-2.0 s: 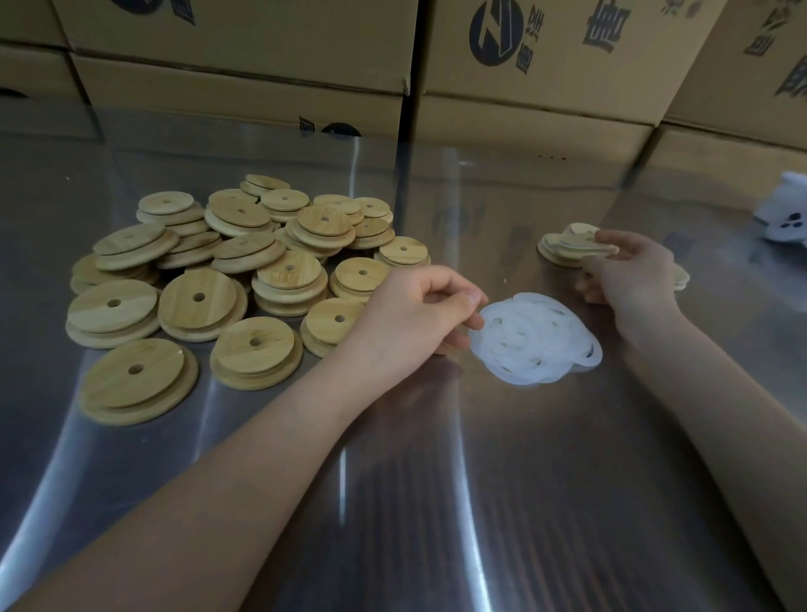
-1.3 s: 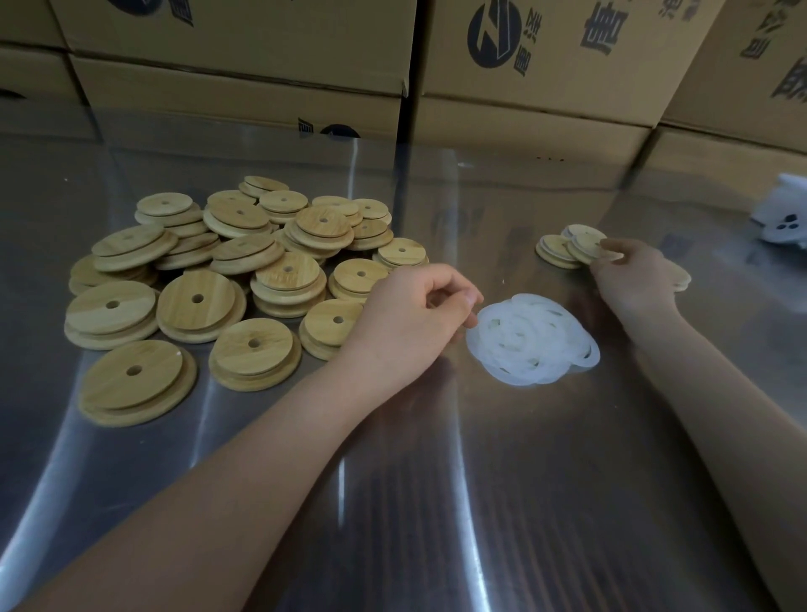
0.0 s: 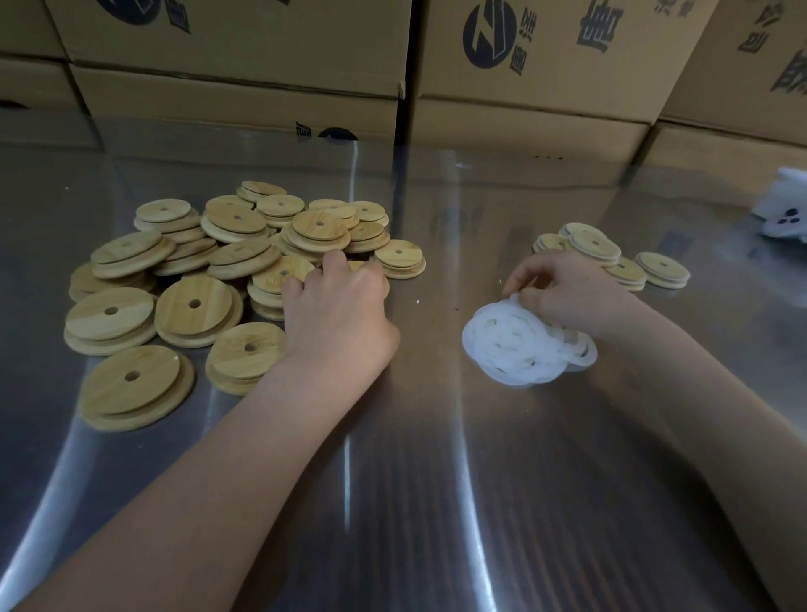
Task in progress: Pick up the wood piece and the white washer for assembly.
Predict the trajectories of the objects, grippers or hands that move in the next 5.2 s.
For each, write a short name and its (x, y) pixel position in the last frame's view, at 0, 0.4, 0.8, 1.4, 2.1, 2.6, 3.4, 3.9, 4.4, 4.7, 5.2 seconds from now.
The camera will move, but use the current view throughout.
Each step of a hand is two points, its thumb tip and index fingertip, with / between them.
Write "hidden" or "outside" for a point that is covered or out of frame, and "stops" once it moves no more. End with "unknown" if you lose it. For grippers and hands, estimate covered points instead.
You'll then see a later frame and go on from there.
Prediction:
round wooden lid: hidden hidden hidden (420, 291) (398, 276) (441, 292) (451, 292) (445, 280) (441, 271) (444, 270) (449, 271)
white silicone washer: (527, 310) (532, 304) (530, 275) (489, 254) (471, 276) (445, 302) (450, 294) (446, 283) (446, 278) stops
left hand: (374, 309)/(374, 278) (391, 337)/(375, 287) (388, 332)/(384, 276) (445, 247)/(410, 262) (395, 274)/(394, 250) (456, 244)/(451, 259) (449, 285)/(460, 240) (443, 280)/(460, 243) (448, 272)/(456, 254) (446, 272)/(450, 251) (445, 266)/(445, 255)
right hand: (522, 293)/(508, 298) (523, 283)/(516, 282) (536, 250)/(530, 247) (521, 241)/(521, 234) (489, 253)/(488, 256) (458, 273)/(457, 273) (465, 261)/(466, 263) (471, 260)/(472, 259) (473, 252)/(473, 252) stops

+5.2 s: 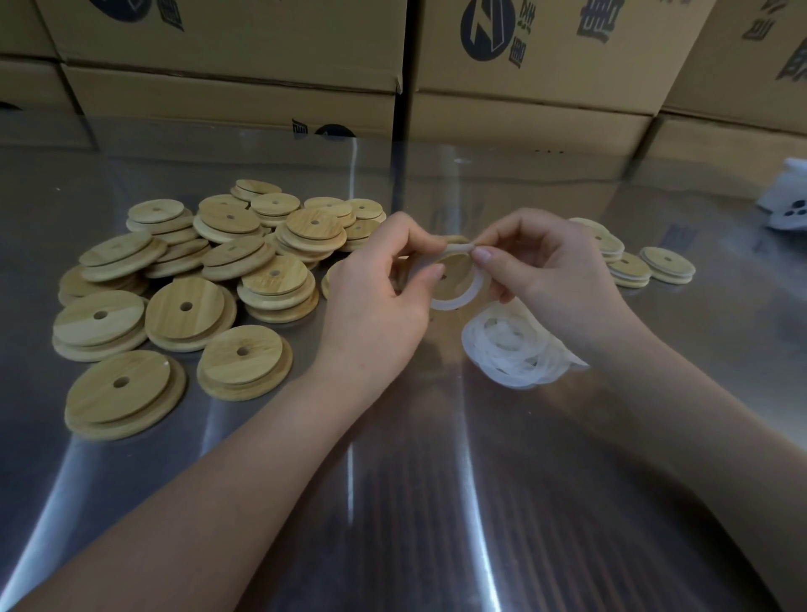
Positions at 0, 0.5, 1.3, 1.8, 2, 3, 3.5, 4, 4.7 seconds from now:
round wooden lid: (446, 270) (441, 271) (436, 278) (431, 258) (427, 270) (423, 265) (419, 260) (419, 264) (421, 269)
white silicone washer: (449, 276) (444, 269) (440, 283) (437, 260) (436, 274) (427, 271) (425, 264) (424, 269) (424, 273)
left hand: (443, 265)/(443, 253) (418, 262)/(420, 252) (448, 274)/(455, 246) (441, 271)/(430, 243) (449, 282)/(452, 241) (448, 275)/(453, 247) (443, 266)/(440, 239) (434, 272)/(444, 244) (448, 275)/(445, 249)
right hand: (472, 248)/(475, 249) (472, 250)/(469, 245) (465, 259)/(456, 253) (462, 261)/(464, 253) (460, 266)/(454, 259) stops

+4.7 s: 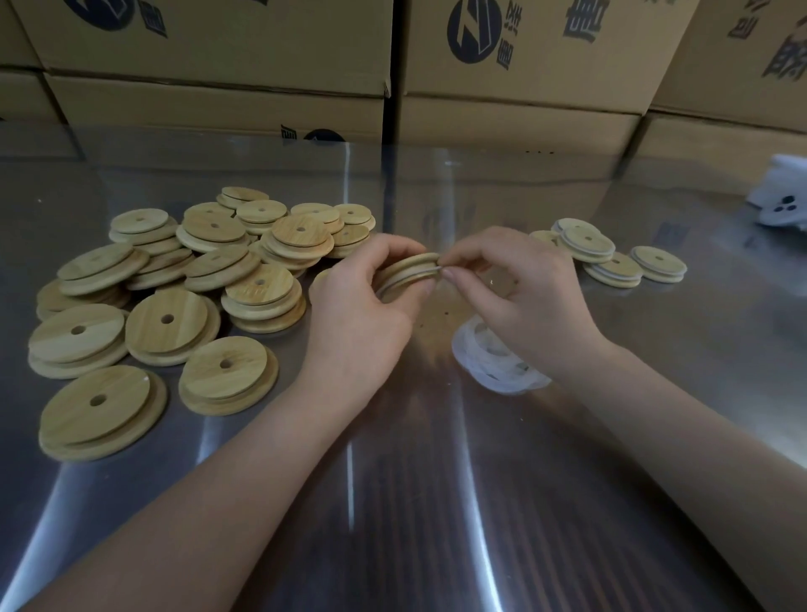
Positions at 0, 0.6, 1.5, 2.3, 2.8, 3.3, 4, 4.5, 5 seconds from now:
left hand: (435, 281)/(432, 254) (430, 267)/(419, 251) (430, 279)/(425, 254) (435, 273)/(434, 246) (435, 278)/(438, 244) (430, 274)/(428, 250) (420, 269)/(424, 250) (416, 267)/(419, 251) (406, 257)/(411, 249)

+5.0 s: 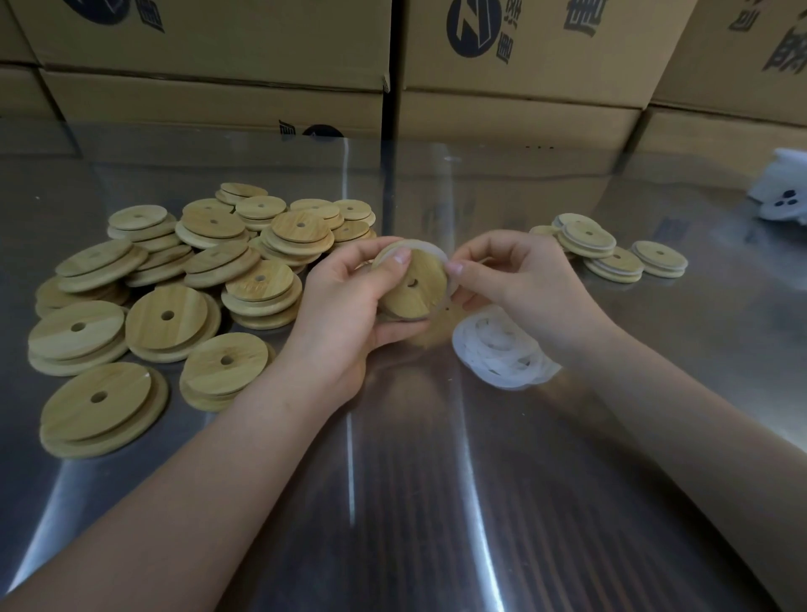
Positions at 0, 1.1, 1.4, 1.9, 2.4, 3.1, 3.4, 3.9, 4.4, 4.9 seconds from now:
round wooden lid: (412, 280) (410, 280) (411, 284) (408, 292) (407, 294) (406, 292) (409, 289) (424, 261) (429, 260) (420, 251)
white silicone washer: (415, 276) (412, 276) (415, 283) (411, 293) (410, 294) (410, 291) (411, 289) (424, 262) (429, 261) (420, 255)
left hand: (407, 252)/(411, 244) (403, 257)/(418, 242) (411, 238)/(425, 251) (413, 242)/(425, 252) (405, 246)/(420, 259) (394, 245)/(416, 252) (400, 248)/(407, 262) (388, 237)/(426, 241) (387, 230)/(430, 242) (429, 272)/(395, 202)
right hand: (446, 265)/(448, 273) (442, 276)/(451, 281) (448, 282)/(448, 278) (429, 288)/(431, 290) (433, 291)/(434, 292) (435, 281)/(443, 288) (443, 279)/(447, 285) (458, 247)/(439, 258) (456, 246)/(451, 259) (453, 250)/(428, 232)

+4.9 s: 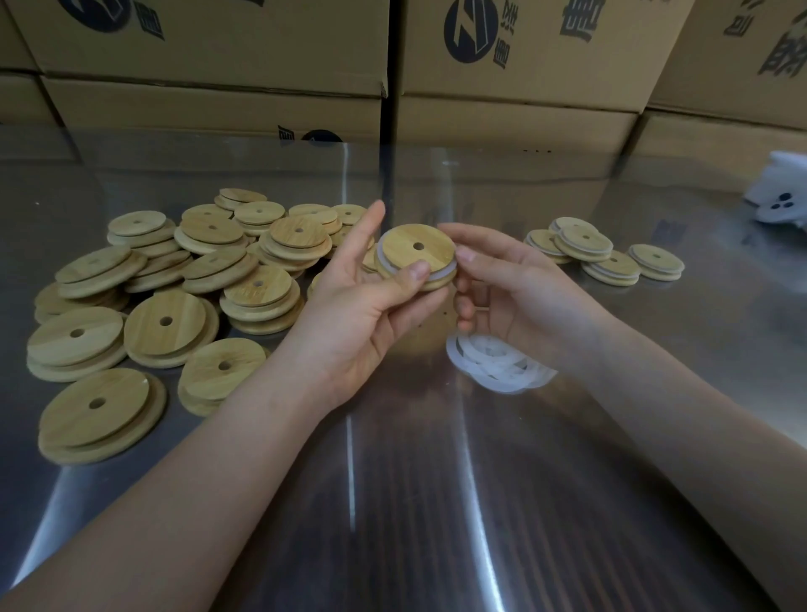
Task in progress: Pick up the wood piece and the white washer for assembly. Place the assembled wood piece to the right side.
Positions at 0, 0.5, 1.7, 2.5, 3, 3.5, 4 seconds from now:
round wooden lid: (416, 256) (419, 258) (556, 266) (570, 263) (584, 266) stops
white silicone washer: (416, 260) (419, 262) (556, 268) (570, 266) (585, 269) stops
round wooden lid: (317, 285) (317, 285) (317, 285) (334, 283) (343, 282) (369, 299) (379, 308)
left hand: (425, 277)/(392, 207) (426, 270)/(404, 221) (429, 294)/(453, 297) (377, 288)/(399, 267) (387, 317)/(365, 278) (394, 313)/(390, 289) (407, 307)/(365, 288)
right hand: (450, 255)/(425, 237) (452, 255)/(425, 239) (536, 272)/(574, 257) (562, 262)/(582, 247) (475, 310)/(467, 315) (469, 321)/(472, 321) (467, 310)/(467, 311)

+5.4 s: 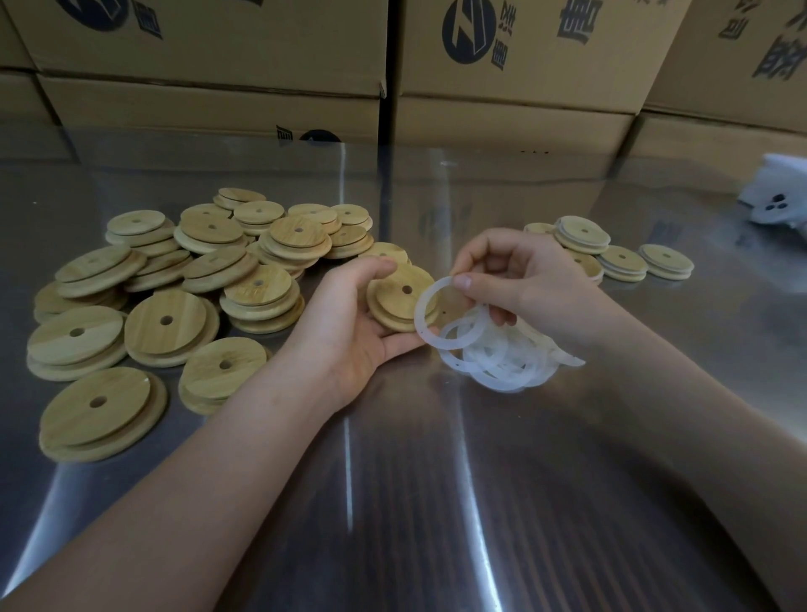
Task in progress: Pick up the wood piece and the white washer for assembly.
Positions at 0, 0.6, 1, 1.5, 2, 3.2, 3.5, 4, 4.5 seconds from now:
round wooden lid: (403, 297) (431, 298) (438, 301) (436, 297) (436, 297) (426, 270) (427, 271) (434, 269) (429, 276)
white silicone washer: (450, 313) (443, 307) (440, 304) (438, 299) (437, 297) (428, 286) stops
left hand: (401, 267)/(410, 258) (441, 308)/(439, 249) (438, 304)/(446, 247) (437, 294)/(446, 244) (436, 295)/(449, 242) (430, 279)/(427, 264) (433, 275)/(424, 262) (422, 274)/(416, 271) (416, 268)/(438, 239)
right hand: (453, 280)/(456, 283) (446, 272)/(449, 276) (447, 268)/(449, 270) (448, 264)/(448, 265) (451, 261)/(452, 267) (452, 256)/(455, 257) stops

